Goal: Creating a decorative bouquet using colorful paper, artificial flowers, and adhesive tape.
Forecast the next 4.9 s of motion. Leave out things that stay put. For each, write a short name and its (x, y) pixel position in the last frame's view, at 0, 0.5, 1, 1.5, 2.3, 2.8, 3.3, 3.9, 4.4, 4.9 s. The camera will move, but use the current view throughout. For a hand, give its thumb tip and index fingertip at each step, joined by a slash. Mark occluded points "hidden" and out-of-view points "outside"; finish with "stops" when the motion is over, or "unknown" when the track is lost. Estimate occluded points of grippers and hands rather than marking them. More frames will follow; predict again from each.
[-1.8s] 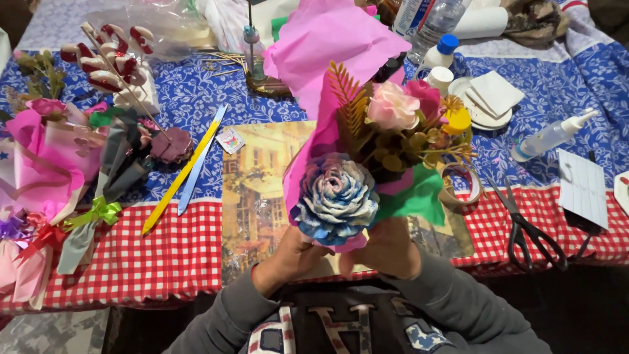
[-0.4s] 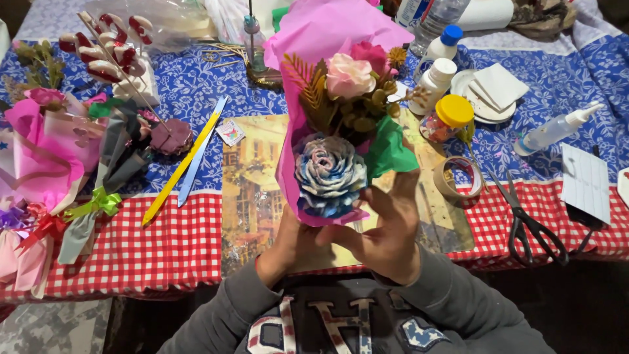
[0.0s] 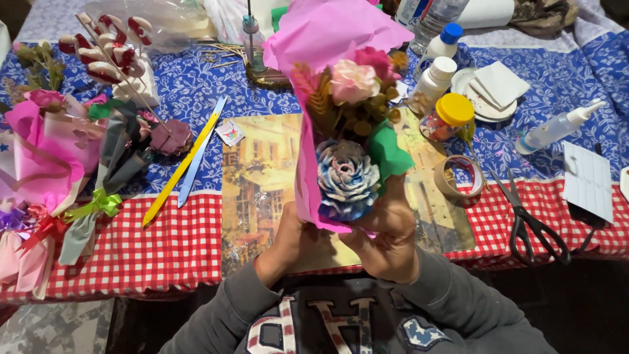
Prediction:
flower bouquet in pink and green paper: (347, 148) (357, 153) (364, 152) (366, 149) (377, 142) (378, 146) (362, 163) (382, 219) (400, 213) (399, 198)
left hand: (325, 218)/(330, 227) (331, 219)/(338, 221) (329, 236)/(337, 235) (335, 237)/(339, 236) (335, 244)/(344, 241) (333, 243)/(343, 245) (327, 242)/(336, 241) (331, 267)/(346, 236) (336, 267)/(340, 264) (340, 259)/(350, 251)
right hand: (338, 231)/(335, 214) (350, 240)/(361, 218) (381, 192)/(378, 204) (389, 203)/(380, 212) (367, 231)/(343, 175) (359, 229)/(336, 181) (514, 224)/(508, 157) (527, 130)/(370, 117) (398, 160)/(374, 143) (363, 155)/(342, 146)

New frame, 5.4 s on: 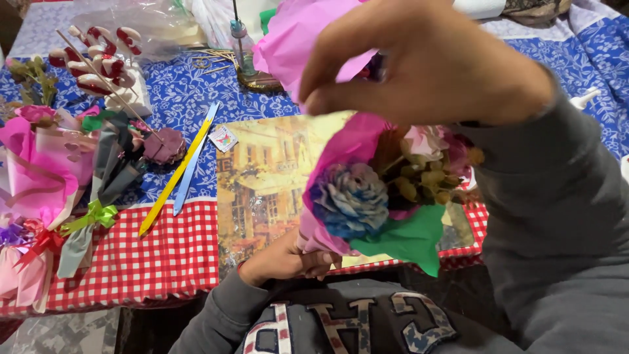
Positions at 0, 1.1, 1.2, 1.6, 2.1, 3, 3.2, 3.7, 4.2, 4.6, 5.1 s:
flower bouquet in pink and green paper: (378, 182) (304, 162) (302, 165) (309, 164) (315, 161) (322, 143) (304, 126) (310, 128) (314, 124) (318, 126) (331, 128)
left hand: (333, 257)/(336, 259) (287, 267)/(292, 281) (284, 264)/(291, 266) (284, 268)/(289, 290) (289, 259)/(299, 271) (314, 222)/(316, 214) (314, 221)/(315, 219) (329, 234)/(321, 206) (308, 211)/(320, 204) (305, 213)/(321, 212) (331, 228)/(327, 209)
right hand: (318, 127)/(309, 109) (443, 175)/(462, 136) (385, 172)/(394, 144) (358, 192)/(371, 165) (360, 185)/(361, 169) (302, 223)/(289, 212) (309, 217)/(318, 184) (328, 209)/(340, 182) (340, 194)/(342, 179) (329, 195)/(329, 189) (329, 191)/(328, 181)

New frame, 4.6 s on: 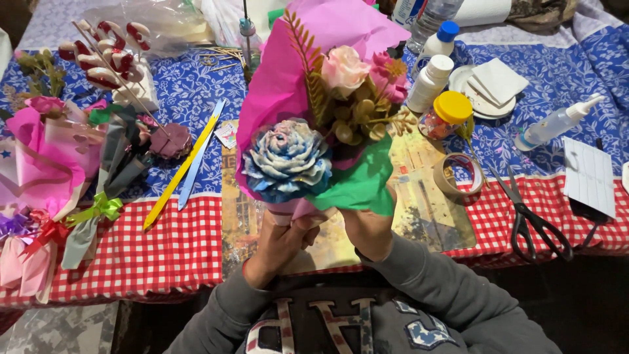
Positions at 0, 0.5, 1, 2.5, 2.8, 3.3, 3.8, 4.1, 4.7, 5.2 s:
flower bouquet in pink and green paper: (319, 128) (332, 130) (320, 144) (333, 202) (255, 192) (248, 168) (249, 156) (271, 152) (253, 144) (249, 145)
roll of adhesive tape: (459, 176) (459, 176) (459, 176) (459, 176) (459, 176) (454, 184) (450, 188) (443, 187) (376, 153) (377, 171)
left hand: (306, 214)/(322, 214) (332, 229)/(328, 211) (324, 224)/(327, 211) (304, 244)/(306, 219) (279, 258)/(278, 231) (285, 236)/(293, 230) (295, 223)/(299, 228) (301, 243)/(313, 236) (334, 233)/(330, 212) (333, 246)/(341, 221)
right hand: (330, 197)/(330, 191) (330, 192)/(329, 183) (323, 192)/(326, 172) (331, 242)/(321, 217) (384, 221)/(376, 205) (469, 198)/(471, 190) (466, 208)/(462, 196) (446, 209)/(450, 199) (383, 192)/(387, 185) (374, 200)/(383, 202)

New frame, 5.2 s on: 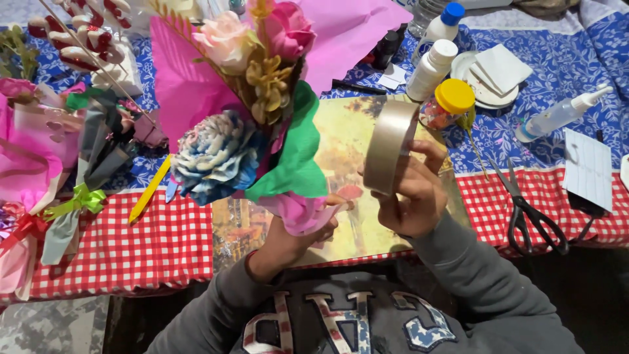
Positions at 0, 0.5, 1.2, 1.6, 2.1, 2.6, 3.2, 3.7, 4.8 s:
flower bouquet in pink and green paper: (246, 118) (253, 127) (264, 126) (268, 133) (278, 129) (297, 144) (290, 142) (291, 141) (259, 102)
roll of adhesive tape: (390, 147) (390, 143) (379, 136) (369, 122) (358, 132) hidden hidden hidden hidden
black-handled scissors: (521, 205) (521, 205) (521, 205) (521, 205) (521, 205) (521, 205) (524, 210) (455, 255) (397, 206)
left hand: (332, 227)/(340, 201) (342, 230)/(338, 220) (325, 235)/(324, 207) (314, 236)/(316, 223) (320, 229)/(316, 223) (319, 241)/(322, 223) (317, 244)/(315, 229) (317, 244)/(317, 228) (306, 246)/(308, 221)
right hand: (379, 180)/(389, 182) (382, 177)/(379, 182) (393, 153)/(378, 142) (388, 120)/(377, 122) (341, 160)/(346, 136) (427, 191)/(437, 167) (532, 237)/(547, 213) (492, 299)/(457, 268) (429, 227)/(406, 185)

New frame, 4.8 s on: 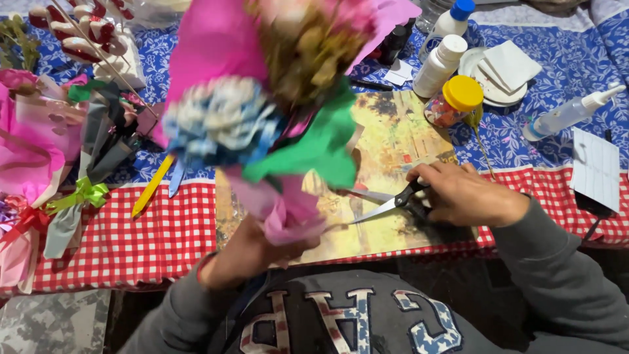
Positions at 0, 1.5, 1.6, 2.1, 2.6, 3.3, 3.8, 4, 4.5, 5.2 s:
flower bouquet in pink and green paper: (260, 98) (222, 66) (230, 65) (219, 91) (184, 113) (233, 95) (311, 108) (324, 113) (343, 103) (315, 153)
black-handled scissors: (401, 202) (433, 205) stops
left hand: (309, 243)/(310, 218) (323, 182)/(342, 195) (325, 179)/(342, 183) (327, 179)/(359, 170) (323, 177)/(339, 147) (327, 180)/(341, 186) (339, 198)/(345, 199) (337, 201)/(342, 178) (357, 222)/(365, 207) (317, 204)/(318, 194)
right hand: (432, 224)/(409, 182) (400, 215)/(431, 174) (370, 226)/(407, 181) (322, 218)/(377, 205) (332, 211)/(381, 195) (352, 204)/(420, 179) (330, 203)/(395, 182) (328, 218)/(391, 189) (336, 210)/(388, 179) (338, 213)/(391, 176)

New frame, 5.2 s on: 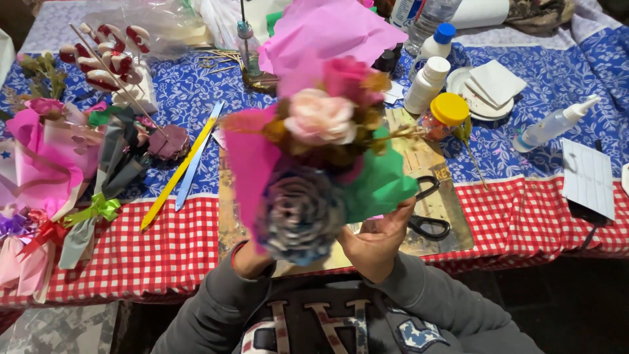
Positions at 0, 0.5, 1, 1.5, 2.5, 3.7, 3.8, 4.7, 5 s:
flower bouquet in pink and green paper: (314, 167) (329, 187) (308, 139) (263, 122) (247, 134) (260, 136) (250, 142) (275, 181) (281, 177)
left hand: (318, 215)/(319, 206) (322, 216)/(323, 203) (335, 212)/(340, 195) (322, 188)/(335, 178) (325, 197)/(340, 156) (317, 203)/(329, 187) (316, 186)/(342, 164) (325, 232)/(342, 208) (324, 246)/(339, 227)
right hand: (336, 222)/(385, 186) (391, 198)/(381, 179) (344, 221)/(391, 191) (365, 237)/(360, 238) (327, 199)/(327, 194) (332, 196)/(332, 179) (333, 200)/(336, 192) (324, 190)/(311, 175) (321, 198)/(311, 185)

